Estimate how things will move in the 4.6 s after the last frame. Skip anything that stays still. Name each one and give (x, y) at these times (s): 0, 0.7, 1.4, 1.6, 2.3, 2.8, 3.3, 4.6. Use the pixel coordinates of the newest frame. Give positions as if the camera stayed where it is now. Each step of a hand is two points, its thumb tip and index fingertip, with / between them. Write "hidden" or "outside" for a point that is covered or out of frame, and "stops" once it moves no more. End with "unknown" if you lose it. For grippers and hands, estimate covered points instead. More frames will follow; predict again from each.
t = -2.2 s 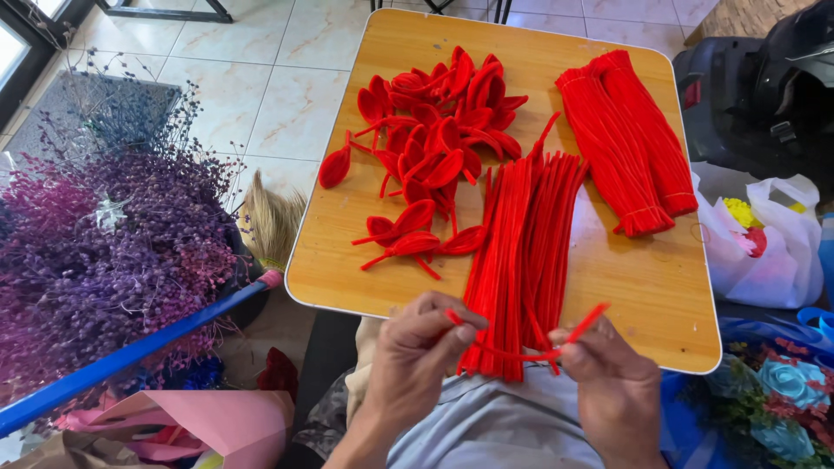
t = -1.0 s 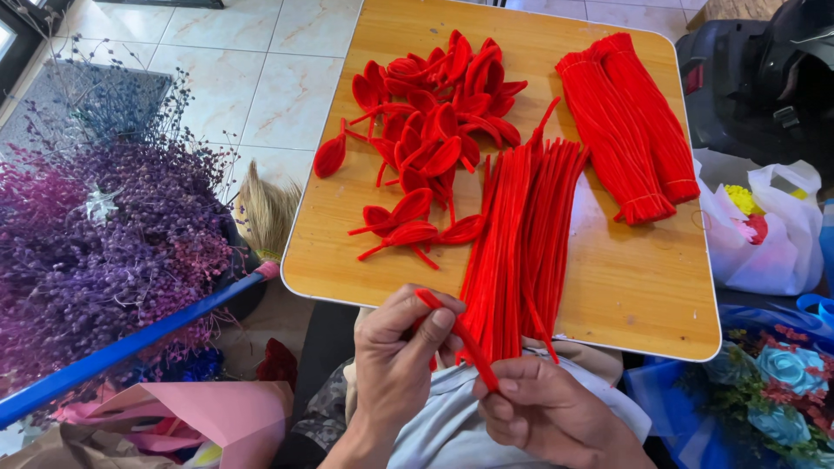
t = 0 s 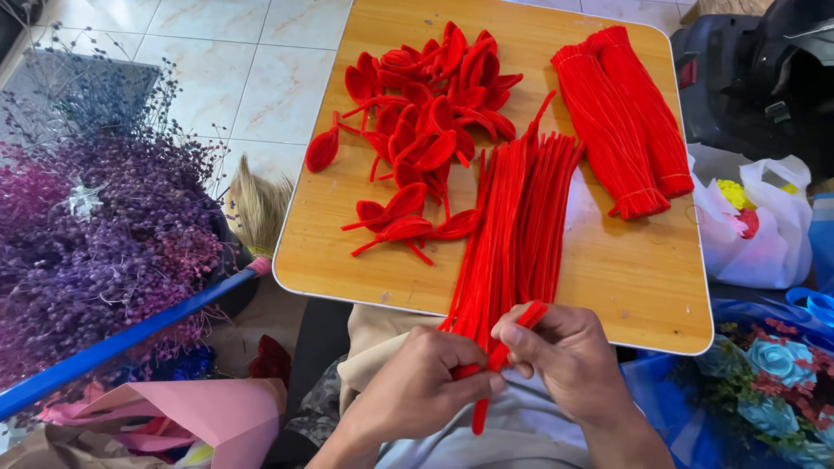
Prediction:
red pipe cleaner piece: (498, 354) (468, 345) (498, 327) (513, 332) (477, 345) (473, 348) (464, 349) (454, 337)
left hand: (505, 381)/(455, 393) (462, 315)/(466, 327) (423, 321)/(464, 291) (456, 314)/(460, 290) (481, 331)/(476, 307) (477, 333)/(470, 297) (448, 318)/(464, 307) (440, 301)/(437, 289)
right hand: (505, 329)/(504, 342) (474, 344)/(466, 353) (510, 334)/(496, 326) (518, 339)/(509, 335) (480, 352)/(477, 351) (485, 356)/(486, 327) (472, 359)/(468, 338) (489, 363)/(488, 367)

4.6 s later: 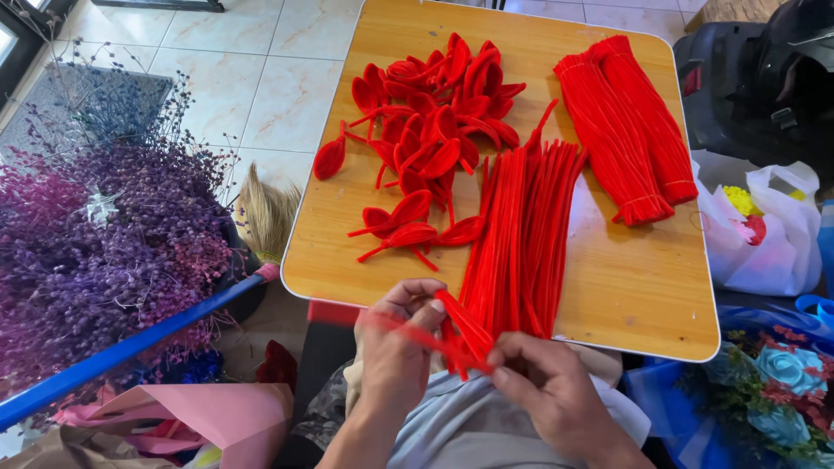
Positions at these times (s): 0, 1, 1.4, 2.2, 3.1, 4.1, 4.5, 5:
red pipe cleaner piece: (459, 341) (498, 376) (504, 367) (471, 343) (516, 370) (522, 389) (528, 399) (510, 353)
left hand: (445, 305)/(442, 294) (506, 371)/(489, 392) (506, 374)/(515, 388) (452, 339)/(475, 340) (513, 371)/(526, 393) (510, 376)/(504, 411) (516, 391)/(509, 423) (496, 357)/(489, 362)
right hand: (493, 368)/(493, 372) (529, 357)/(507, 358) (546, 344)/(527, 348) (520, 336)/(502, 334) (558, 328)/(540, 333) (524, 396)/(507, 381) (529, 401)/(519, 390) (500, 343)/(520, 361)

